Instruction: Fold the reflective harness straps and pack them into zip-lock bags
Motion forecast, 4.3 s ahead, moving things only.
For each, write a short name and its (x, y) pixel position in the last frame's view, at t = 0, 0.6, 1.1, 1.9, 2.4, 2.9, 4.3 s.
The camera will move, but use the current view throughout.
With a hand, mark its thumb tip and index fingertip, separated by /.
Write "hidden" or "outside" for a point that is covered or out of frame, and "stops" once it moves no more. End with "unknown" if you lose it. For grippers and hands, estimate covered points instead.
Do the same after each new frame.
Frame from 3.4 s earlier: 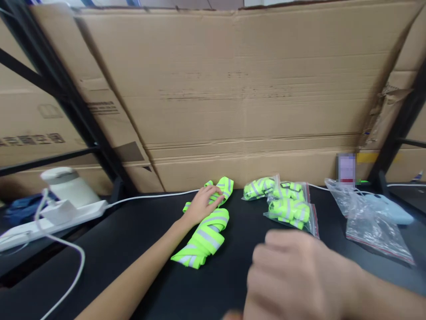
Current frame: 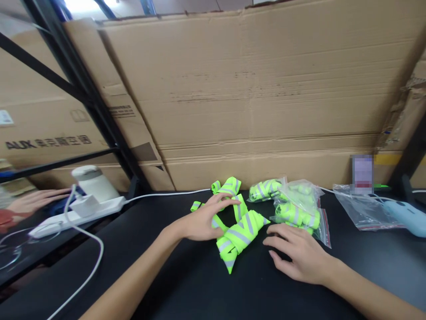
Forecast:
neon reflective harness: (238, 233) (253, 242) (246, 246) (236, 220) (236, 224) (240, 220) (247, 231)
left hand: (221, 228)/(240, 206) (237, 256)/(243, 236) (223, 214)/(217, 219) (218, 194)/(215, 174) (242, 248)/(235, 229) (264, 269)/(257, 281) (260, 266)/(250, 245)
right hand: (274, 250)/(264, 246) (256, 280)/(244, 243) (262, 304)/(254, 251) (259, 263)/(247, 234) (264, 245)/(255, 219) (279, 241)/(256, 213) (279, 236)/(271, 210)

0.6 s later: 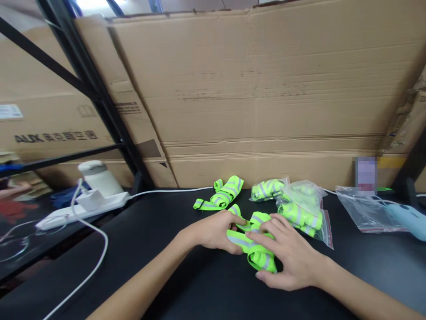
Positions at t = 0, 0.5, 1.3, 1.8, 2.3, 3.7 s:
neon reflective harness: (254, 240) (248, 244) (238, 218) (238, 222) (242, 218) (249, 230)
left hand: (239, 254)/(245, 234) (226, 212)/(220, 217) (221, 192)/(218, 172) (244, 246)/(238, 227) (267, 267)/(259, 278) (262, 264)/(252, 243)
right hand: (258, 278)/(247, 241) (264, 301)/(256, 249) (261, 261)/(250, 232) (266, 243)/(257, 217) (281, 240)/(259, 212) (281, 235)/(274, 210)

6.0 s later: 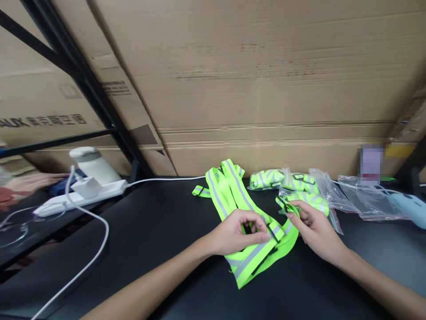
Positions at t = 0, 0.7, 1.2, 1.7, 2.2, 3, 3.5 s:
neon reflective harness: (252, 227) (253, 227) (252, 226) (258, 214) (260, 214) (258, 208) (257, 212)
left hand: (273, 238)/(266, 239) (274, 261)/(277, 239) (265, 239)/(270, 239) (276, 217)/(272, 218) (268, 208)/(261, 215) (258, 238)/(254, 230) (251, 236)/(245, 231)
right hand: (288, 212)/(285, 208) (286, 226)/(274, 218) (277, 254)/(267, 250) (273, 260)/(262, 240) (277, 255)/(266, 235) (286, 233)/(277, 223) (290, 240)/(273, 224)

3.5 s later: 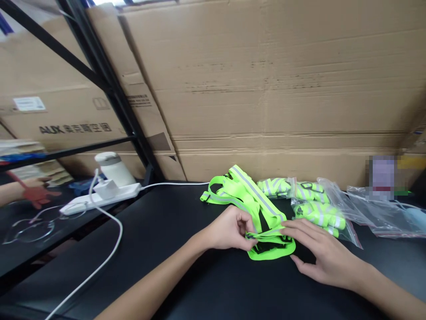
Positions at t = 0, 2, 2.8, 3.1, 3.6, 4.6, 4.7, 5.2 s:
neon reflective harness: (263, 220) (263, 237) (264, 231) (264, 231) (265, 234) (265, 241) (265, 241) (262, 243)
left hand: (257, 246)/(251, 240) (261, 248)/(257, 254) (260, 243)/(247, 249) (263, 244)/(243, 251) (258, 261)/(246, 264) (263, 233)/(265, 227) (263, 229)/(265, 224) (270, 209)/(261, 220)
right hand: (297, 252)/(279, 234) (284, 247)/(279, 236) (286, 247)/(282, 240) (285, 244)/(284, 244) (284, 240)/(282, 234) (281, 269)/(270, 245) (281, 269)/(271, 250) (281, 274)/(270, 257)

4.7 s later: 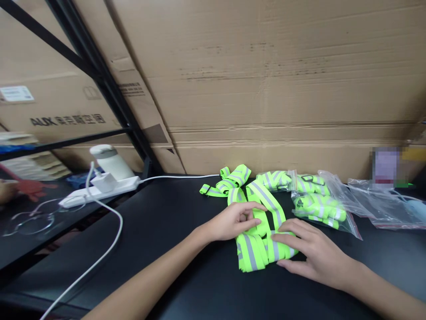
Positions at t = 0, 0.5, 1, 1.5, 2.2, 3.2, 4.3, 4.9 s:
neon reflective harness: (264, 233) (261, 235) (261, 244) (261, 242) (268, 257) (261, 247) (265, 241) (266, 236)
left hand: (263, 221)/(264, 216) (269, 201)/(261, 212) (262, 194)/(257, 205) (265, 199)/(259, 210) (270, 226)/(268, 222) (270, 220)/(274, 213) (272, 219)/(268, 215) (253, 216)/(247, 213)
right hand: (280, 260)/(271, 241) (281, 264)/(269, 249) (284, 264)/(272, 254) (281, 266)/(269, 256) (277, 253)/(298, 263) (283, 265)/(266, 246) (279, 240)/(281, 221) (278, 240)/(273, 231)

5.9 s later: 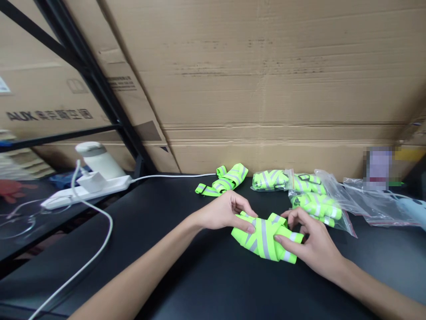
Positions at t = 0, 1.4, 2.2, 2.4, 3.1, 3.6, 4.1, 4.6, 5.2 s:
neon reflective harness: (268, 237) (274, 243) (273, 237) (274, 236) (273, 236) (280, 241) (277, 239) (276, 246) (286, 229)
empty clear zip-lock bag: (336, 191) (336, 191) (336, 191) (336, 191) (336, 191) (343, 190) (287, 154) (257, 198) (260, 193)
left hand: (253, 235)/(258, 221) (266, 231)/(267, 219) (277, 224)/(272, 217) (278, 222)/(273, 217) (269, 208)/(272, 203) (349, 207)/(348, 196) (289, 166)/(291, 165) (255, 211)/(257, 216) (253, 218)/(264, 222)
right hand: (279, 236)/(290, 230) (289, 238)/(279, 215) (289, 251)/(271, 222) (290, 251)/(272, 221) (272, 250)/(268, 216) (275, 252)/(272, 225) (276, 257)/(270, 221) (279, 263)/(270, 231) (286, 242)/(283, 214)

